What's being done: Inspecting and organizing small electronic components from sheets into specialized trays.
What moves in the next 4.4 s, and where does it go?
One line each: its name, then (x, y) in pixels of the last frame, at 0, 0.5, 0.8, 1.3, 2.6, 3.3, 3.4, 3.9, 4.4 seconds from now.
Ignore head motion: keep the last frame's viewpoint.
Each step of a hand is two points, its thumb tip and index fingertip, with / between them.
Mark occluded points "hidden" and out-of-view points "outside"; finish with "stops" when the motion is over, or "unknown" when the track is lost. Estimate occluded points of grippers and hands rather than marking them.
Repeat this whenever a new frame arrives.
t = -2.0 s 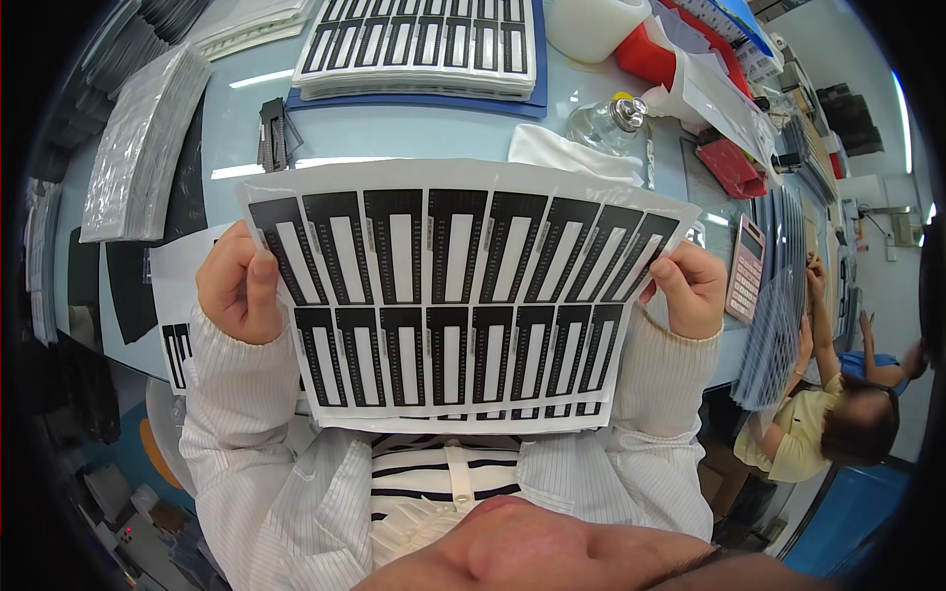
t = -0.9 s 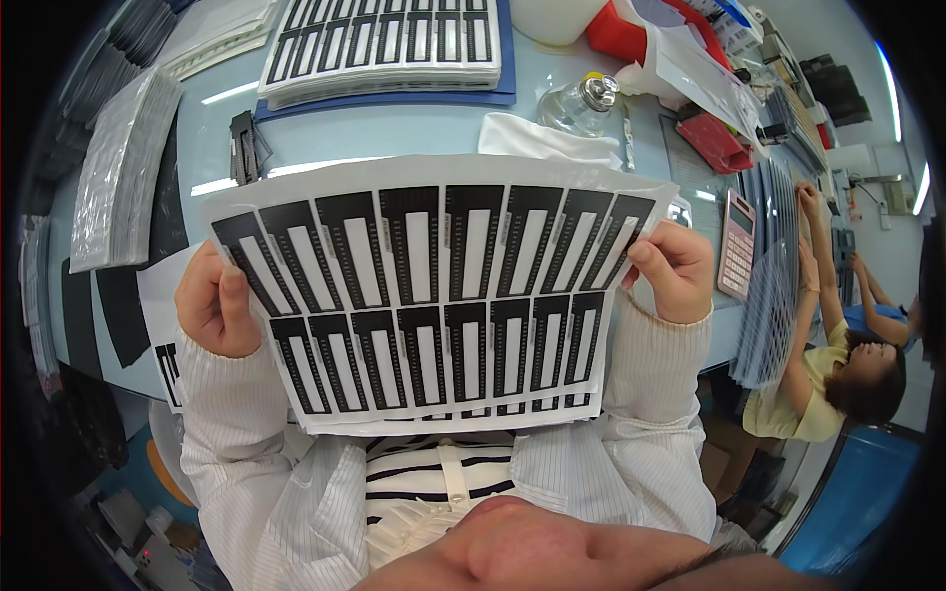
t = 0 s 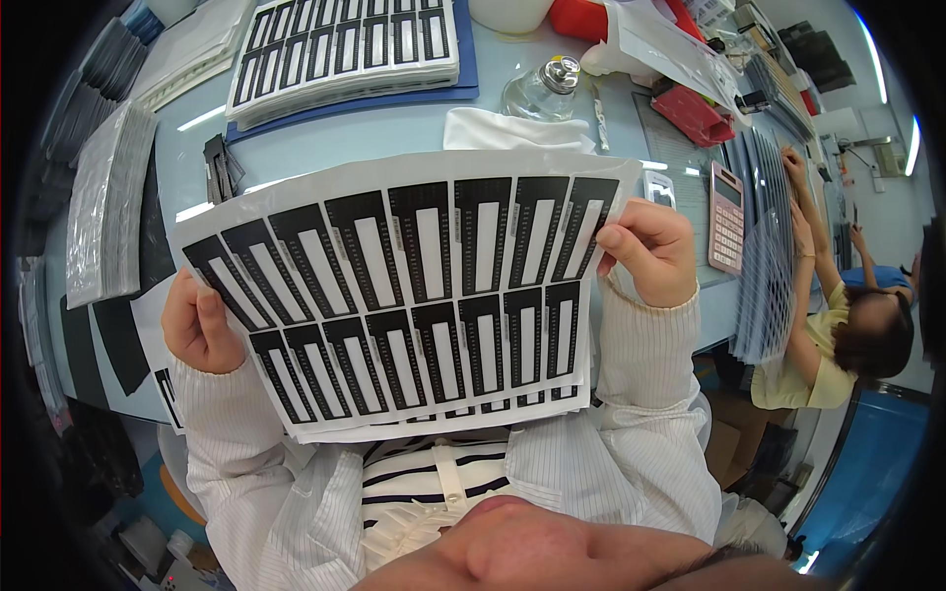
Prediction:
left hand: (204, 291)/(220, 297) (200, 290)/(222, 275) (200, 290)/(222, 278) (219, 255)/(234, 274) (208, 311)/(214, 333) (203, 302)/(207, 326) (205, 298)/(209, 324) stops
right hand: (602, 233)/(589, 235) (596, 233)/(585, 238) (594, 232)/(584, 236) (578, 222)/(567, 228) (582, 288)/(597, 303) (583, 292)/(593, 303) stops

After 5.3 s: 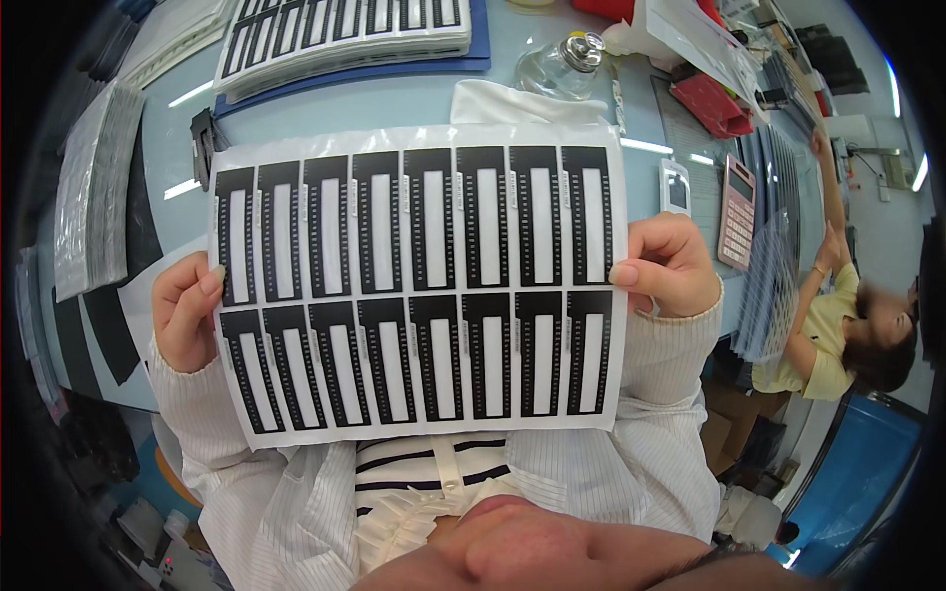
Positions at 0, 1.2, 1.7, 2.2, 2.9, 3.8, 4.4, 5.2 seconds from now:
left hand: (206, 273)/(209, 307) (214, 275)/(222, 305) (219, 273)/(221, 307) (221, 276)/(223, 310) (233, 277)/(235, 309) stops
right hand: (619, 272)/(622, 285) (626, 258)/(632, 274) (631, 252)/(635, 271) (631, 252)/(635, 271) (636, 248)/(636, 261) (637, 249)/(638, 262) (640, 246)/(643, 262) (642, 242)/(643, 258)

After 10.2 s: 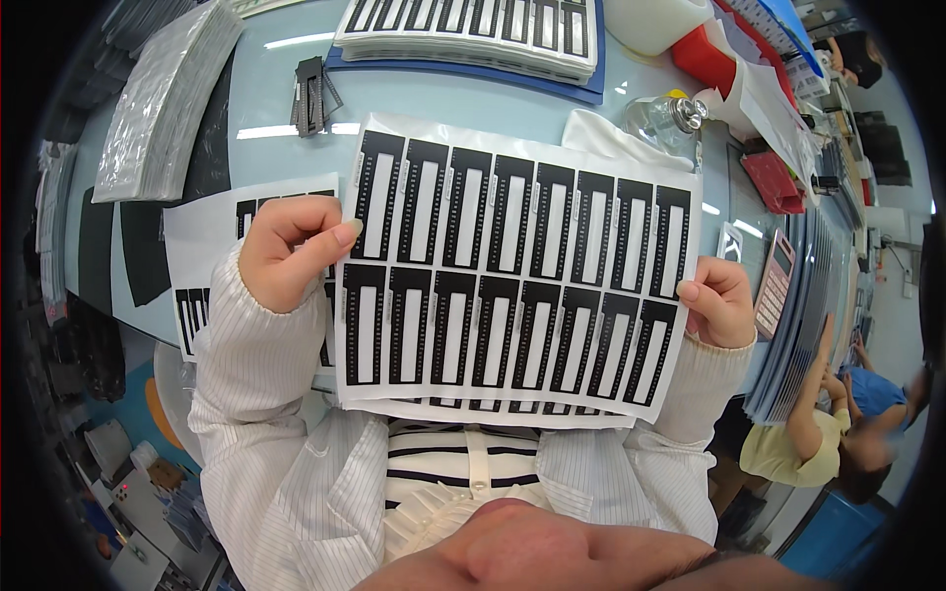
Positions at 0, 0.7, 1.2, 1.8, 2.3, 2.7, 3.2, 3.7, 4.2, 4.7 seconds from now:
left hand: (349, 231)/(333, 262) (354, 283)/(340, 274) (354, 263)/(337, 265) (333, 262)/(317, 266) (333, 261)/(312, 255) (329, 259)/(309, 253) (323, 256)/(306, 251) (322, 261)/(306, 256) (347, 253)/(325, 270) (367, 256)/(345, 270)
right hand: (686, 286)/(684, 301) (677, 275)/(669, 280) (676, 264)/(671, 265) (725, 263)/(722, 260) (750, 277)/(750, 265) (745, 278)/(746, 271) (744, 278)/(741, 276) (741, 276)/(739, 276) (698, 249)/(696, 257) (638, 347)/(669, 279)

